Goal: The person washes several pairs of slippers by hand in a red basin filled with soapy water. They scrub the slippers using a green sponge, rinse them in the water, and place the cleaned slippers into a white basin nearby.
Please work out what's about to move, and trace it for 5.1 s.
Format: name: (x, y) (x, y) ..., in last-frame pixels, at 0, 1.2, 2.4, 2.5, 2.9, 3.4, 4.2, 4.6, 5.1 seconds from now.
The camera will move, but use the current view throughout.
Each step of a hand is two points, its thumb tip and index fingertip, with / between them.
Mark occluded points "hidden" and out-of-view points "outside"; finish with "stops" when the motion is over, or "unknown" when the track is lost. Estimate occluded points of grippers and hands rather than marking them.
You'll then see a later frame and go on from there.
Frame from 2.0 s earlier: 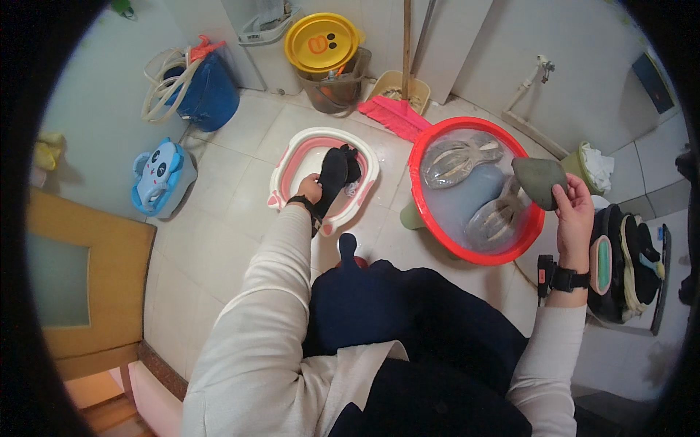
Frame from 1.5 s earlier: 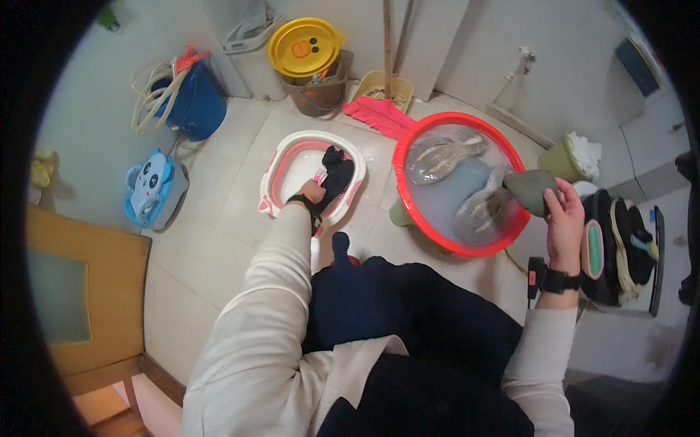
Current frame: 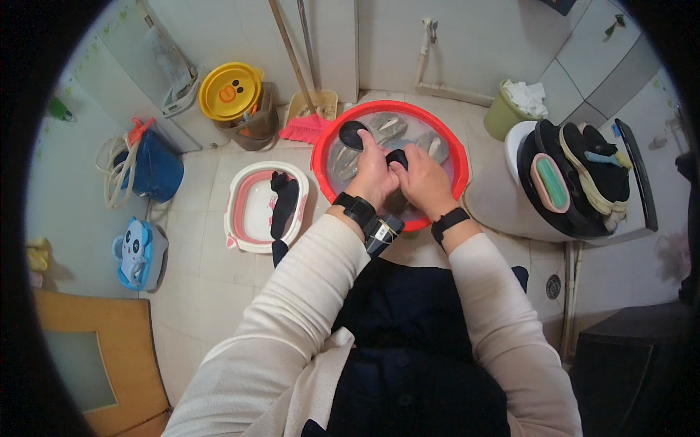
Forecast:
black insole with grey-green underside: (376, 149) (395, 140) (390, 135) (389, 134) (390, 124) (371, 122) (376, 138) (360, 126) (376, 128)
green soap bar: (551, 182) (551, 182) (555, 159) (532, 139) (418, 137) (379, 132) (427, 139) (411, 140) (417, 145)
left hand: (356, 128)/(388, 140) (406, 139)/(419, 137) (388, 124)/(400, 130) (388, 128)/(404, 129) (397, 131)/(425, 133) (381, 124)/(413, 125) (391, 124)/(417, 126) (384, 120)/(401, 120) (383, 119)/(406, 119)
right hand: (393, 166)/(406, 156) (421, 151)/(421, 153) (552, 173)/(558, 160) (531, 153)/(538, 133) (404, 152)/(432, 127) (383, 152)/(379, 117) (444, 113)/(449, 111) (418, 158)/(428, 128) (437, 155)/(439, 144)

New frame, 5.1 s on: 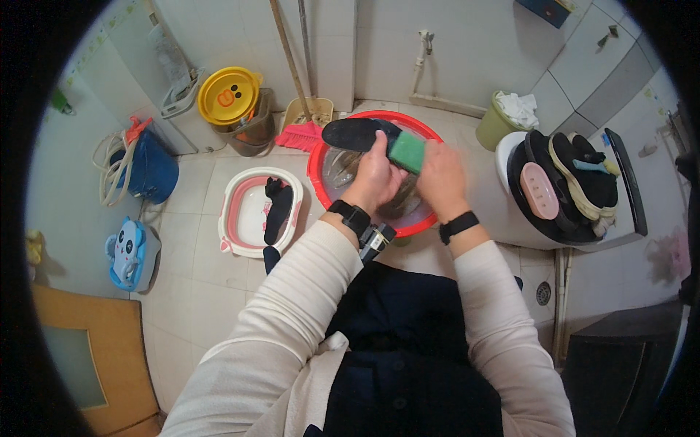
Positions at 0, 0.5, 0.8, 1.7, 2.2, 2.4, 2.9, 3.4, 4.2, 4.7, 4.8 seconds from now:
black insole with grey-green underside: (372, 137) (372, 137) (376, 138) (409, 163) (402, 161) (402, 172) (399, 170) (389, 156) (400, 173) stops
green soap bar: (411, 153) (409, 155) (402, 159) (416, 155) (417, 152) (422, 158) (405, 150) (397, 155) (406, 157) (423, 147) (430, 141)
left hand: (379, 128)/(400, 128) (371, 127)/(397, 121) (367, 127)/(399, 128) (402, 187)/(411, 139) (409, 172)/(409, 134) (398, 138)/(406, 139) (371, 130)/(406, 138) (355, 121)/(390, 125) (379, 133)/(404, 143) stops
right hand: (429, 164)/(432, 153) (429, 161)/(430, 152) (424, 161)/(424, 155) (440, 154)/(439, 148) (429, 162)/(429, 150) (427, 177)/(429, 162) (404, 166)/(401, 130) (405, 183)/(378, 155) (423, 159)/(404, 129) (439, 153)/(418, 123) (441, 150)/(423, 119)

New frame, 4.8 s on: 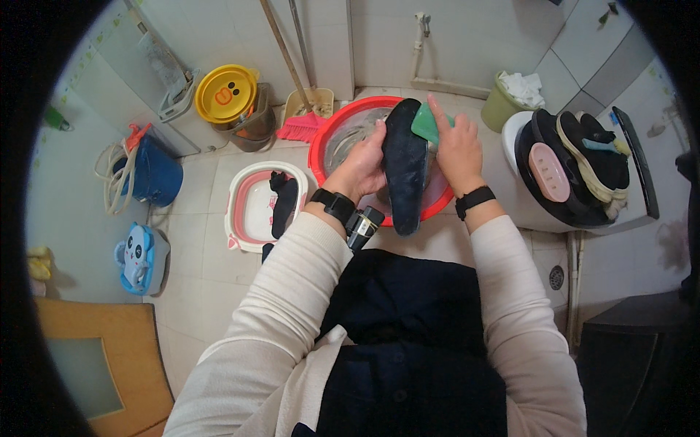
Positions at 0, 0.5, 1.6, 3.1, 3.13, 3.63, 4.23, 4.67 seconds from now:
black insole with grey-green underside: (405, 165) (406, 172) (399, 170) (378, 150) (379, 150) (379, 145) (370, 123) (334, 119)
green soap bar: (431, 125) (423, 129) (425, 131) (403, 173) (403, 172) (508, 128) (551, 174) (551, 174)
left hand: (379, 118)/(407, 129) (387, 123)/(412, 139) (386, 117)/(410, 135) (346, 114)/(380, 119) (345, 114)/(380, 118) (367, 125)/(373, 123) (362, 117)/(366, 110) (333, 113)/(335, 107)
right hand: (445, 134)/(423, 102) (442, 136)/(420, 101) (438, 136)/(416, 104) (424, 157)/(395, 142) (424, 158)/(394, 143) (503, 143)/(517, 126) (532, 145)/(539, 132) (428, 193)/(430, 194)

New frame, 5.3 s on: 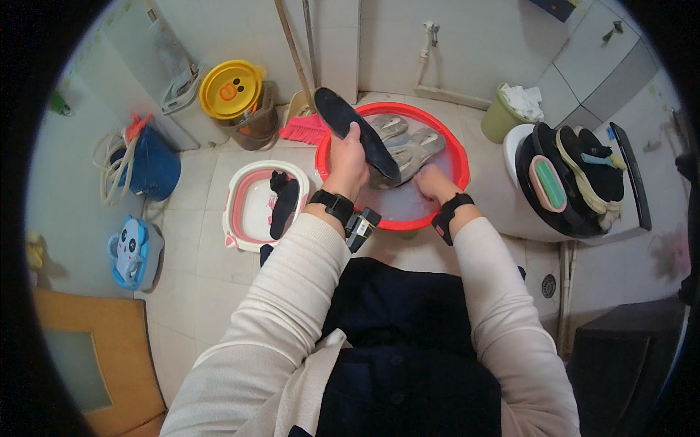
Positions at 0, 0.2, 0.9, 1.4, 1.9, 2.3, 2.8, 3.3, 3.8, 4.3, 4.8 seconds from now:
black insole with grey-green underside: (359, 135) (362, 132) (394, 133) (401, 146) (379, 130) (381, 147) (387, 153) (388, 141) (367, 131) (390, 147) (415, 150)
left hand: (353, 123)/(355, 118) (363, 128)/(371, 124) (388, 133)/(418, 134) (362, 128)/(396, 125) (371, 121)/(393, 119) (380, 123)/(378, 113) (366, 119)/(385, 120) (382, 126)/(405, 125) (350, 109)/(368, 109) (379, 124)/(391, 142) (410, 139)/(411, 148)
right hand: (414, 178)/(416, 182) (395, 144)/(388, 140) (396, 140)/(412, 119) (387, 155)/(384, 126) (388, 155)/(375, 130) (429, 173)/(430, 173) (410, 148)/(405, 156) (383, 148)/(394, 114) (390, 172)/(404, 139) (402, 144)/(410, 145) (453, 129)/(442, 121)

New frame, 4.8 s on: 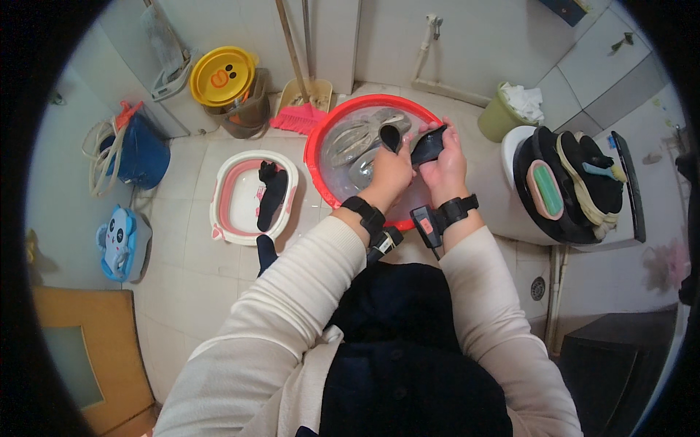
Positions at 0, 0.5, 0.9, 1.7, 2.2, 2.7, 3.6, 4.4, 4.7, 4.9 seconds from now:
black insole with grey-green underside: (411, 146) (411, 157) (376, 133) (386, 133) (387, 129) (400, 134) (403, 126) (398, 164) (397, 175) (399, 165)
left hand: (407, 136)/(407, 144) (410, 148)/(409, 158) (380, 127)/(401, 129) (382, 126)/(412, 129) (378, 120)/(409, 124) (393, 129)/(424, 132) (377, 113)/(416, 108) (388, 144)/(393, 148) (397, 153)/(399, 159) (378, 138)/(387, 145)
right hand: (452, 127)/(441, 119) (449, 132)/(435, 139) (378, 150)/(385, 125) (388, 147)/(393, 122) (398, 141)/(400, 119) (411, 135)/(419, 119) (425, 140)/(425, 120) (424, 189)/(423, 181) (421, 195)/(423, 190) (424, 154)/(425, 162)

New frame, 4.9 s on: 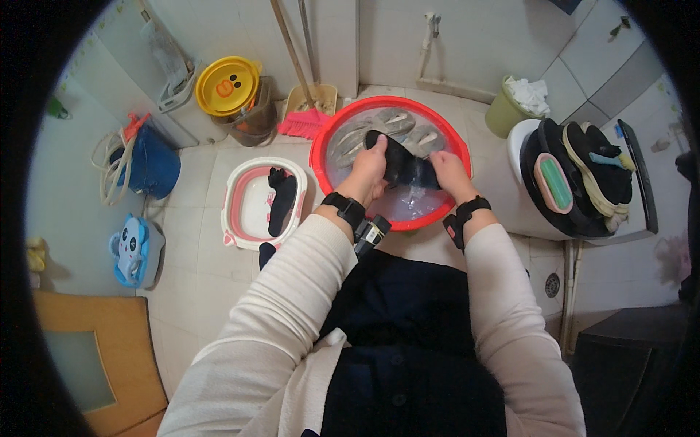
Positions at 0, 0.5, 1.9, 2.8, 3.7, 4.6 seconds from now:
black insole with grey-green underside: (404, 165) (412, 153) (418, 158) (409, 143) hidden (429, 131)
left hand: (381, 139)/(391, 145) (405, 136)/(424, 141) (409, 135)/(435, 133) (411, 139)/(412, 132) (397, 134)/(403, 151) (376, 113)/(401, 119)
right hand: (429, 153)/(430, 161) (422, 136)/(438, 141) (422, 131)/(437, 118) (425, 133)/(428, 113) (407, 134)/(403, 147) (415, 121)/(414, 124)

